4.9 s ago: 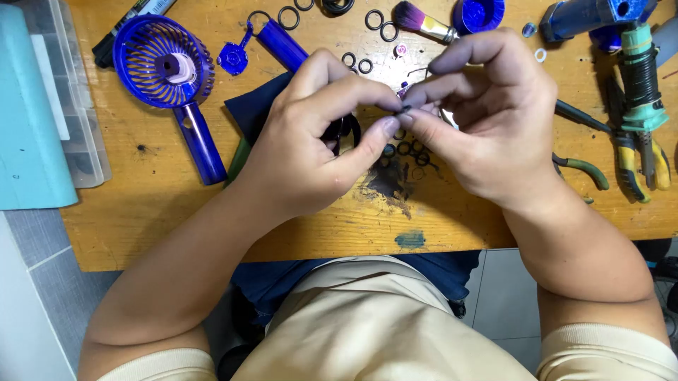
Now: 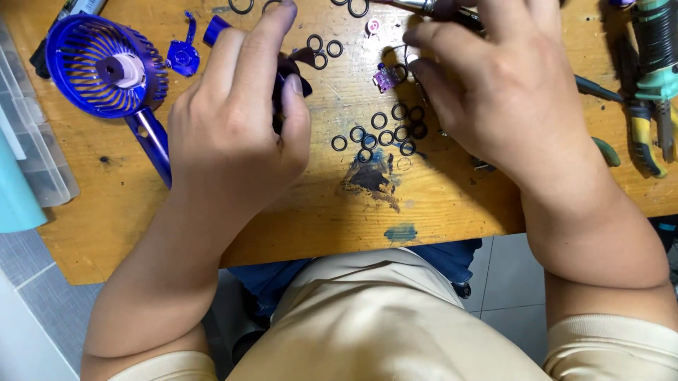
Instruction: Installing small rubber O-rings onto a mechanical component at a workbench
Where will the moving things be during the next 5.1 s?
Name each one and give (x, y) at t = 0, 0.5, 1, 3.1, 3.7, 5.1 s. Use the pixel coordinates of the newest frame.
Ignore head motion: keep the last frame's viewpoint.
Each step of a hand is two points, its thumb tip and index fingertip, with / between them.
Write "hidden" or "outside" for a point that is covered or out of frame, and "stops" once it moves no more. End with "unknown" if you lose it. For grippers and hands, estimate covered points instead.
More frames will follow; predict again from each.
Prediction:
dark purple fan blade rotor: (288, 90) (281, 89) (282, 86) (212, 46) (310, 56) (340, 112)
small black O-ring: (399, 111) (399, 111) (399, 111) (399, 111) hidden (385, 115)
left hand: (288, 86)/(289, 10) (279, 83)/(274, 18) (279, 88)/(278, 24) (223, 18)/outside (307, 74)/outside (354, 142)/(356, 67)

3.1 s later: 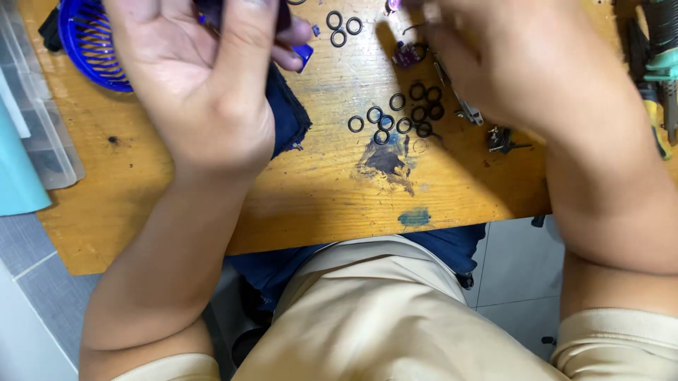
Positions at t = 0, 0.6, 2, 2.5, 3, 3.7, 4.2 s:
dark purple fan blade rotor: (246, 13) (343, 27) (371, 85) (381, 108) (385, 116) (383, 87) (382, 83)
small black O-ring: (397, 102) hidden (410, 94) (412, 98) (422, 61) (409, 78) (402, 71)
left hand: outside (339, 45)/outside (383, 118)/(390, 37) (390, 135)/(410, 63) (394, 136)/(420, 60) (396, 114)/(410, 31) (394, 118)/(406, 29)
right hand: (434, 15)/(458, 32) (400, 104)/(414, 81) (426, 97)/(426, 96) (428, 94)/(426, 96) (454, 76)/(434, 76) (423, 108)/(425, 77) (414, 89)/(414, 67)

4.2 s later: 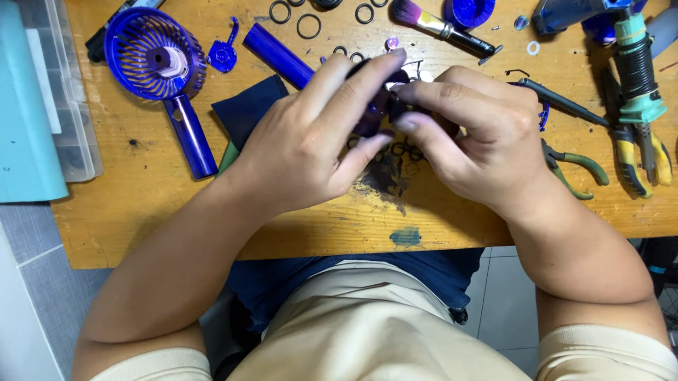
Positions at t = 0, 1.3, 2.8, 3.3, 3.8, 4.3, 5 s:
dark purple fan blade rotor: (373, 104) (373, 89) (380, 143) (304, 47) (298, 16) (236, 20) (378, 95)
small black O-ring: (393, 97) (420, 99) (414, 104) hidden hidden hidden hidden
small black O-ring: hidden hidden hidden (411, 137) (415, 119) (421, 99) (418, 101)
left hand: (383, 136)/(392, 60) (360, 101)/(383, 31) (373, 141)/(410, 96) (278, 47)/outside (278, 16)/(261, 0) outside (368, 102)/(379, 45)
right hand: (400, 111)/(401, 93) (426, 100)/(441, 97) (437, 108)/(419, 109) (439, 94)/(436, 83) (408, 135)/(406, 131) (433, 101)/(433, 92) (420, 99)/(434, 97)

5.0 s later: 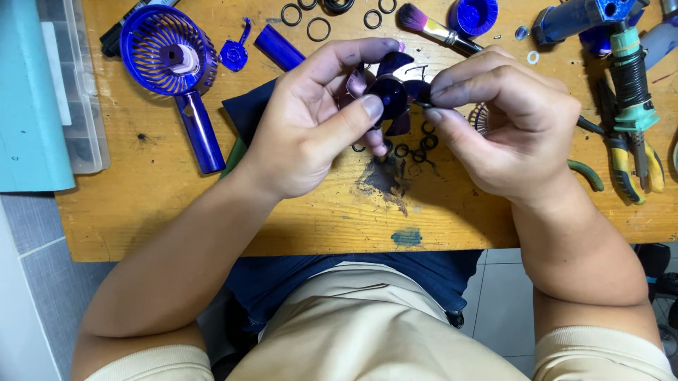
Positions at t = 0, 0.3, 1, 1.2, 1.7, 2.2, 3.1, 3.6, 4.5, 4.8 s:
dark purple fan blade rotor: (388, 98) (385, 125) (383, 152) (387, 123) (388, 112) (381, 101) (380, 92) (382, 119) (386, 113) (369, 99)
small black O-ring: (427, 105) (427, 128) (398, 137) hidden hidden hidden hidden hidden hidden hidden
small black O-ring: (429, 127) (429, 127) (429, 127) (429, 127) (429, 127) (424, 119) (415, 105) (421, 122) (406, 110) hidden
left hand: (378, 104)/(389, 51) (380, 126)/(405, 88) (376, 150)/(405, 125) (381, 123)/(397, 86) (381, 117)/(391, 70) (373, 96)/(394, 47) (374, 104)/(389, 38) (374, 119)/(388, 81) (383, 117)/(393, 76) (365, 100)/(358, 56)
right hand: (427, 103)/(440, 102) (432, 121)/(433, 123) (405, 137)/(399, 133) (440, 111)/(438, 104) (447, 101)/(440, 93) (434, 130)/(432, 124) (425, 101)/(434, 96) (431, 115)/(428, 116) (405, 115)/(411, 99) (435, 148)/(429, 131)

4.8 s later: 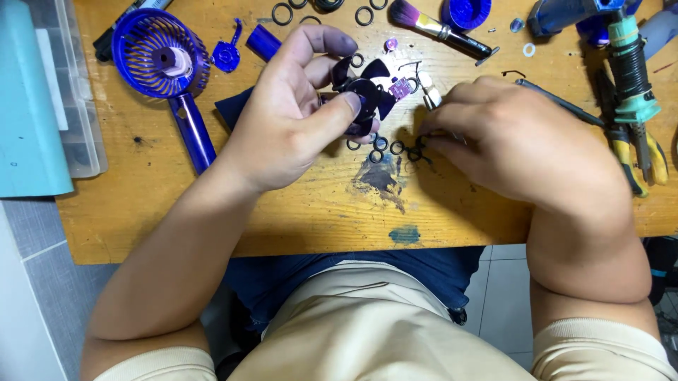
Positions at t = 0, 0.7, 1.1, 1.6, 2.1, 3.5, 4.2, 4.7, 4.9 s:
dark purple fan blade rotor: (362, 97) (369, 85) (377, 89) (381, 105) (375, 96) (383, 116) (325, 40) (328, 56) (307, 39)
small black O-ring: (422, 140) (410, 108) (423, 90) (422, 107) (413, 114) (406, 105) hidden hidden hidden
left hand: (357, 99)/(349, 55) (358, 81)/(364, 36) (369, 97)/(360, 44) (372, 112)/(361, 85) (365, 99)/(358, 62) (375, 119)/(372, 87) (295, 38)/(294, 11) (278, 28)/(300, 19) (252, 14)/(273, 15)
right hand: (431, 146)/(426, 128) (421, 124)/(408, 100) (433, 86)/(437, 84) (432, 105)/(436, 102) (422, 115)/(427, 115) (433, 108)/(408, 100) (414, 99)/(420, 87) (367, 70)/(356, 49) (353, 81)/(365, 71)

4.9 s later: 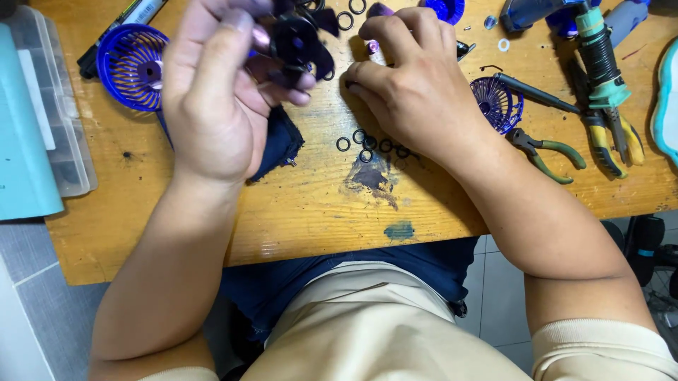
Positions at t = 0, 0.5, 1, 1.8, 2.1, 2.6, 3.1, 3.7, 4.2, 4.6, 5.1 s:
dark purple fan blade rotor: (296, 41) (254, 21) (314, 47) (284, 27) (271, 18) (343, 84) (347, 76) (359, 98) (367, 131) (369, 144) (363, 93)
small black O-ring: hidden hidden hidden hidden hidden (381, 101) (387, 99) (397, 103) (400, 135) (391, 137) (403, 111)
left hand: (240, 20)/(260, 20) outside (300, 46)/(274, 10) unknown
right hand: (341, 82)/(352, 72) (456, 15)/(452, 19) (434, 50)/(435, 49) (416, 70)/(418, 67) (398, 84)/(392, 80) (385, 109)/(396, 110) (391, 100)/(399, 101) (393, 99)/(404, 101) (402, 121)/(404, 125) (396, 134)/(395, 133) (410, 105)/(412, 107)

